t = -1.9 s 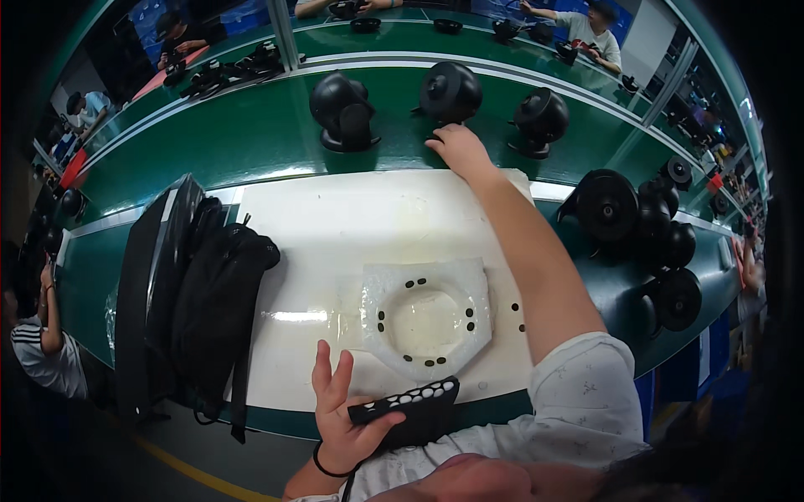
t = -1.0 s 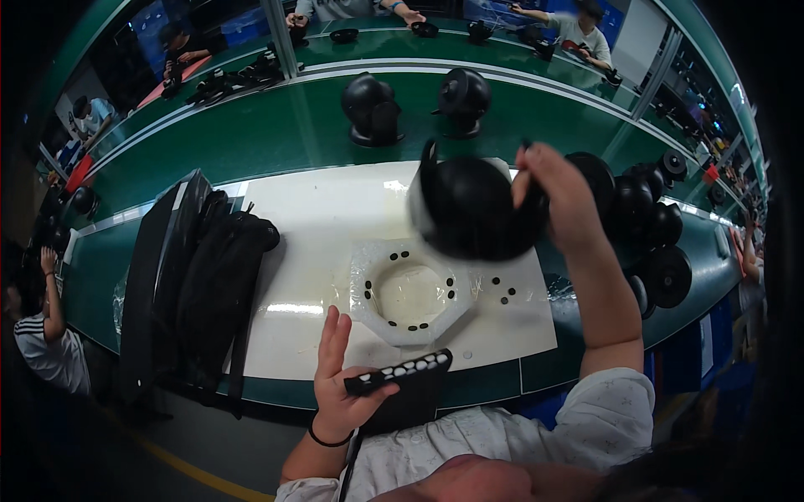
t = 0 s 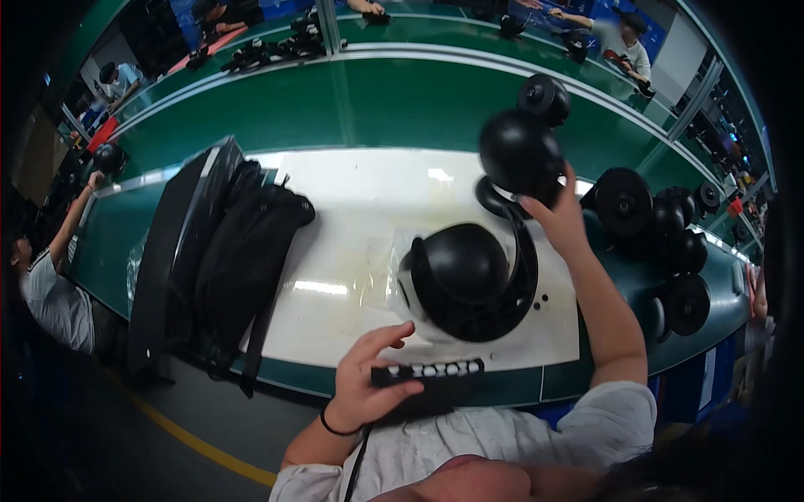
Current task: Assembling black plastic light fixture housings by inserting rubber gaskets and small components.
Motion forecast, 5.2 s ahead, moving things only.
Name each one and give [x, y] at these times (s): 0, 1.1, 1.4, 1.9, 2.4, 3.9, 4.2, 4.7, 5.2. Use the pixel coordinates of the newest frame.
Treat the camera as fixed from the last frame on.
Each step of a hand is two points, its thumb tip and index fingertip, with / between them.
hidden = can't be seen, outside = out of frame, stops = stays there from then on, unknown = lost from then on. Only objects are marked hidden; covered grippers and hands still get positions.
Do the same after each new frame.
black round light housing with crescent base: [520, 158] [570, 215] stops
black sheet of adhesive rubber pads: [430, 379] [457, 384] [471, 384] [470, 405] [480, 370] [482, 359] [481, 359] [477, 361] [467, 379]
left hand: [424, 388]/[407, 371] [451, 385]/[454, 370] [456, 385]/[455, 375] [457, 397]/[461, 385] [463, 367]/[453, 360] [468, 347]/[461, 343] [468, 348]/[458, 344] [462, 363]/[453, 355] [449, 384]/[441, 371]
right hand: [525, 198]/[563, 159] [496, 395]/[490, 396] [489, 410]/[481, 420] [486, 407]/[494, 411] [522, 306]/[549, 218] [543, 306]/[550, 286] [542, 285]/[542, 277] [533, 357]/[555, 311] [504, 376]/[500, 349]

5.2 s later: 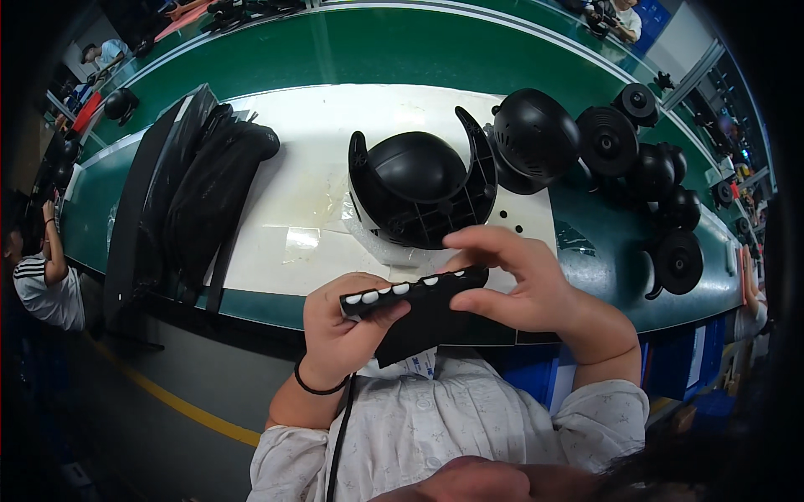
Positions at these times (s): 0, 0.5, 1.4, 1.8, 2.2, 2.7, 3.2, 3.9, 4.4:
black round light housing with crescent base: [422, 187] [422, 187] [422, 187] [425, 175] [411, 192] [399, 189] [430, 193] [427, 194] [400, 46]
black sheet of adhesive rubber pads: [420, 301] [412, 297] [408, 291] [410, 288] [413, 285] [414, 283] [408, 288] [405, 289] [329, 271]
left hand: [403, 310]/[392, 292] [397, 304]/[388, 288] [406, 288]/[396, 274] [406, 277]/[403, 258] [412, 275]/[406, 259] [410, 276]/[405, 258] [409, 273]/[398, 260] [403, 273]/[395, 260] [318, 272]/[297, 262]
right hand: [461, 298]/[453, 264] [475, 288]/[468, 280] [442, 251]/[452, 182] [415, 266]/[382, 243] [402, 172]/[395, 60] [407, 174]/[377, 114] [505, 136]/[499, 130] [493, 141]/[488, 108] [414, 23]/[420, 34]

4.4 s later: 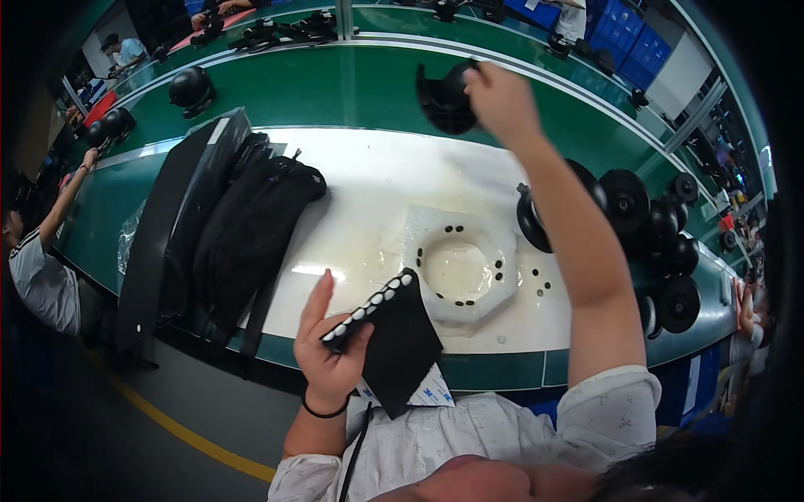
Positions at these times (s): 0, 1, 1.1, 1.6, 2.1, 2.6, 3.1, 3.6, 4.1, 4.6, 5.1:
black round light housing with crescent base: [451, 99] [628, 171] stops
black round light housing with crescent base: [555, 203] [566, 197] [568, 198] [595, 220] [569, 212] [479, 249] [490, 256] stops
black sheet of adhesive rubber pads: [387, 325] [414, 337] [414, 346] [438, 375] [442, 385] [451, 376] [466, 346] [469, 358] [479, 361] [490, 362] [481, 347]
left hand: [375, 325]/[356, 314] [401, 337]/[387, 325] [403, 352]/[385, 341] [428, 382]/[415, 370] [432, 394]/[424, 381] [437, 388]/[433, 371] [457, 355]/[447, 339] [474, 363]/[458, 351] [482, 369]/[464, 353] [487, 375]/[475, 357] [476, 346]/[462, 333]
right hand: [471, 80]/[474, 90] [522, 264]/[537, 227] [532, 261]/[546, 230] [548, 250]/[559, 232] [598, 192]/[592, 203] [532, 205]/[516, 223] [520, 335]/[548, 290] [513, 351]/[520, 341] [513, 368]/[531, 357] [512, 368]/[514, 315] [529, 295]/[556, 199]

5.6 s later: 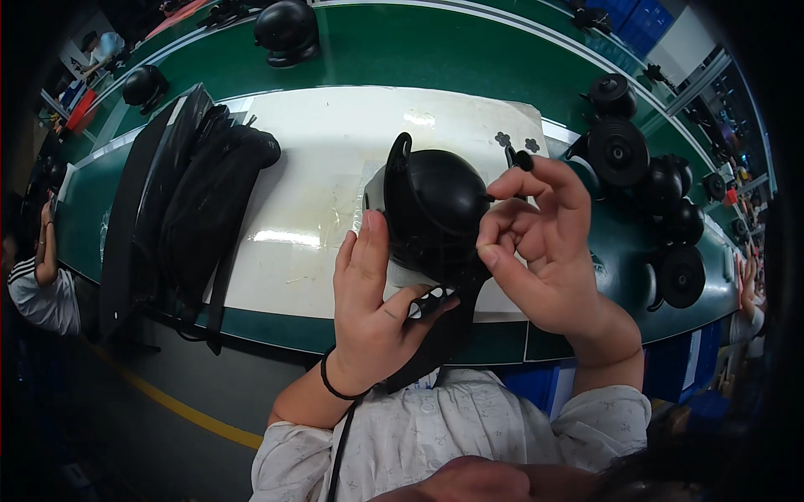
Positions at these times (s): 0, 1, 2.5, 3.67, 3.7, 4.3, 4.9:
black sheet of adhesive rubber pads: [438, 314] [438, 315] [423, 319] [418, 335] [419, 332] [438, 322] [433, 319]
left hand: [446, 302]/[422, 287] [446, 298]/[425, 283] [427, 300]/[415, 290] [419, 340]/[407, 310] [417, 337]/[408, 311] [427, 321]/[429, 302] [428, 299]/[437, 287]
right hand: [495, 252]/[528, 153] [489, 280]/[501, 257] [445, 320]/[439, 286] [477, 328]/[513, 267] [479, 323]/[521, 261] [533, 256]/[588, 182] [543, 230]/[571, 167]

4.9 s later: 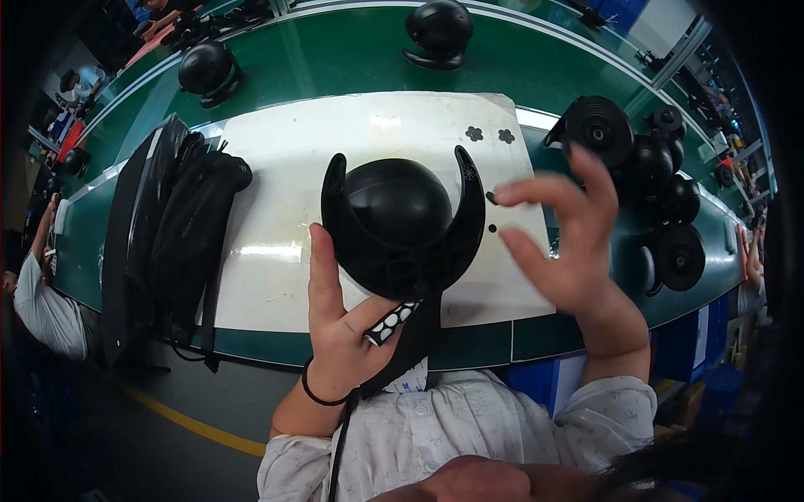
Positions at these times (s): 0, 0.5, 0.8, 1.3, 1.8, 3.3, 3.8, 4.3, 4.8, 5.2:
black round light housing with crescent base: [402, 225] [405, 226] [397, 225] [393, 231] [392, 230] [493, 24] stops
black round light housing with crescent base: [438, 33] [438, 33] [438, 33] [438, 33] [438, 33] [438, 33] [560, 66] [602, 175] [637, 208] [637, 208]
black round light housing with crescent base: [210, 72] [210, 72] [210, 72] [210, 72] [210, 72] [210, 72] [210, 72] [210, 72] [210, 72] [385, 20]
black sheet of adhesive rubber pads: [406, 328] [404, 328] [403, 329] [407, 324] [409, 324] [380, 329] [377, 311] [376, 317] [378, 320] [384, 317]
left hand: [401, 308]/[405, 296] [399, 305]/[404, 298] [402, 301]/[405, 293] [409, 300]/[408, 291] [407, 300]/[406, 292] [370, 334]/[365, 307] [370, 309]/[355, 293] [372, 314]/[354, 299] [377, 321]/[366, 303] [381, 322]/[374, 297]
right hand: [512, 229]/[527, 160] [503, 185]/[493, 137] [475, 199]/[460, 157] [363, 172]/[363, 163] [370, 174]/[366, 167] [498, 73]/[502, 72] [518, 120]/[525, 120] [575, 235]/[577, 220] [432, 147]/[428, 133] [384, 74]/[400, 64]

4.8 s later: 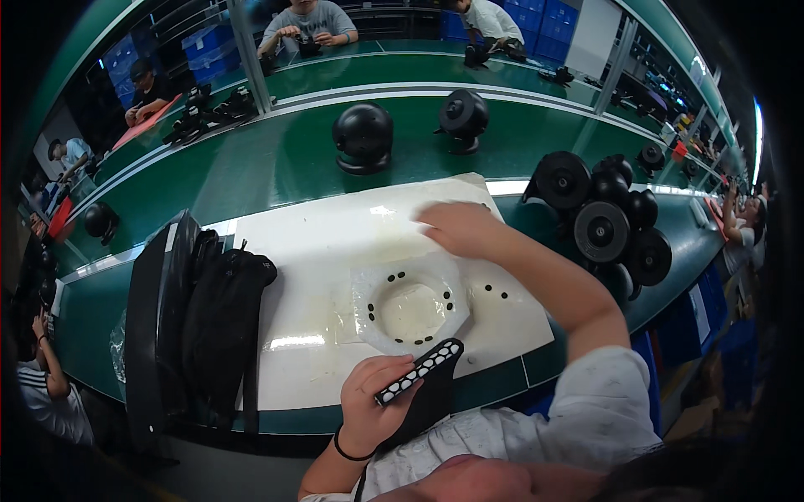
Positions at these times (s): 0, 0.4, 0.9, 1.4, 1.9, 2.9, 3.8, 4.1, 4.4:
black round light housing with crescent base: [363, 137] [396, 125] [427, 307] [426, 294] stops
black sheet of adhesive rubber pads: [422, 379] [427, 375] [452, 409] [442, 389] [435, 384] [451, 374] stops
left hand: [420, 381]/[412, 367] [425, 381]/[416, 361] [450, 418]/[440, 408] [449, 393]/[431, 390] [429, 387]/[418, 381] [447, 383]/[440, 373] [452, 362]/[450, 342] stops
right hand: [431, 231]/[424, 219] [375, 167]/[387, 156] [463, 233]/[450, 241] [476, 384]/[468, 360] [490, 360]/[485, 353] [491, 324]/[522, 257] [494, 326]/[486, 255] [484, 327]/[466, 265] [496, 340]/[494, 295]

